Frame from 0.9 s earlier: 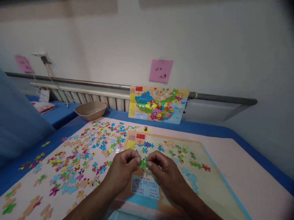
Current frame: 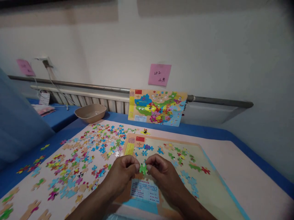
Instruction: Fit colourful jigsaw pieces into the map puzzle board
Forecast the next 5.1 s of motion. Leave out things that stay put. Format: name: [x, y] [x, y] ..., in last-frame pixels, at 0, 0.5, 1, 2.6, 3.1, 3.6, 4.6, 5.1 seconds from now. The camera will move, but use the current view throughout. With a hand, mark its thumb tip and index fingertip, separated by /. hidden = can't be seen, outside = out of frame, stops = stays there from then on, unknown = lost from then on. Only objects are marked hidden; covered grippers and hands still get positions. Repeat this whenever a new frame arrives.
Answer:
green jigsaw piece: [143, 169] [141, 169] [141, 168] [119, 164] [111, 170] [115, 171] stops
light green jigsaw piece: hidden hidden hidden [180, 193] [180, 194] [178, 197] [159, 160] [159, 160]
left hand: [140, 165]/[138, 169] [138, 165]/[135, 169] [138, 164]/[134, 169] [118, 164]/[112, 164] [112, 170]/[105, 169] [114, 168]/[108, 173] stops
right hand: [147, 167]/[146, 168] [148, 171]/[145, 170] [148, 169]/[144, 169] [151, 209]/[157, 216] [183, 199]/[182, 197] [184, 192]/[184, 196] [163, 160]/[158, 155] [166, 161]/[159, 154]

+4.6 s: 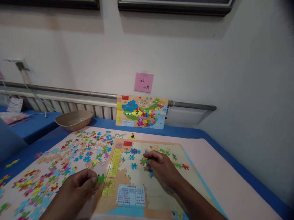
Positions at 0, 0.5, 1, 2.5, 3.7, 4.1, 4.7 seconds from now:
green jigsaw piece: [101, 178] [100, 179] [102, 178] [100, 180] hidden [101, 180] [98, 192]
light green jigsaw piece: [144, 162] [144, 162] [146, 160] [159, 171] [154, 184] stops
right hand: [147, 161]/[143, 157] [150, 161]/[144, 156] [147, 161]/[147, 158] [162, 165]/[162, 167] [160, 158]/[160, 159] [161, 160]/[159, 159] [154, 154]/[151, 152]

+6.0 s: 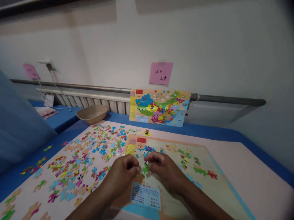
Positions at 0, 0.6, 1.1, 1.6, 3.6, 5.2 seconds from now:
green jigsaw piece with black mark: [147, 163] [143, 169] [142, 170] stops
right hand: [149, 166]/[145, 162] [148, 168]/[144, 166] [150, 172]/[144, 169] [148, 168]/[145, 168] [145, 168]/[143, 168] [152, 164]/[149, 166]

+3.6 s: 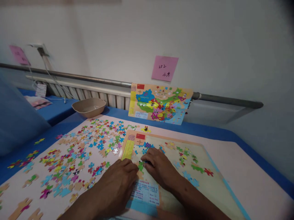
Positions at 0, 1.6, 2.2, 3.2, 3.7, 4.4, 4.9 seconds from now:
right hand: [144, 164]/[142, 164] [151, 161]/[148, 162] [144, 165]/[144, 166] [143, 163]/[143, 166] [144, 162]/[145, 166] [145, 163]/[147, 166] [144, 162]/[144, 165]

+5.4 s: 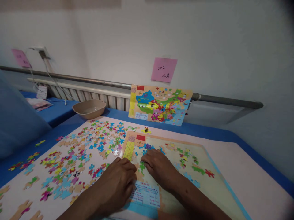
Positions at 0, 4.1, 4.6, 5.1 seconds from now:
right hand: [144, 162]/[145, 167] [188, 149]/[182, 149] [164, 160]/[161, 160] [174, 163]/[173, 164]

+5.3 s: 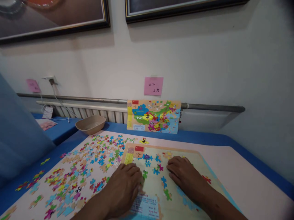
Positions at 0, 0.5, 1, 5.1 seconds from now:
left hand: [139, 185]/[142, 184] [141, 174]/[146, 170] [139, 172]/[143, 165] unknown
right hand: [170, 172]/[168, 173] [169, 171]/[169, 174] [170, 171]/[168, 173] [174, 173]/[175, 169]

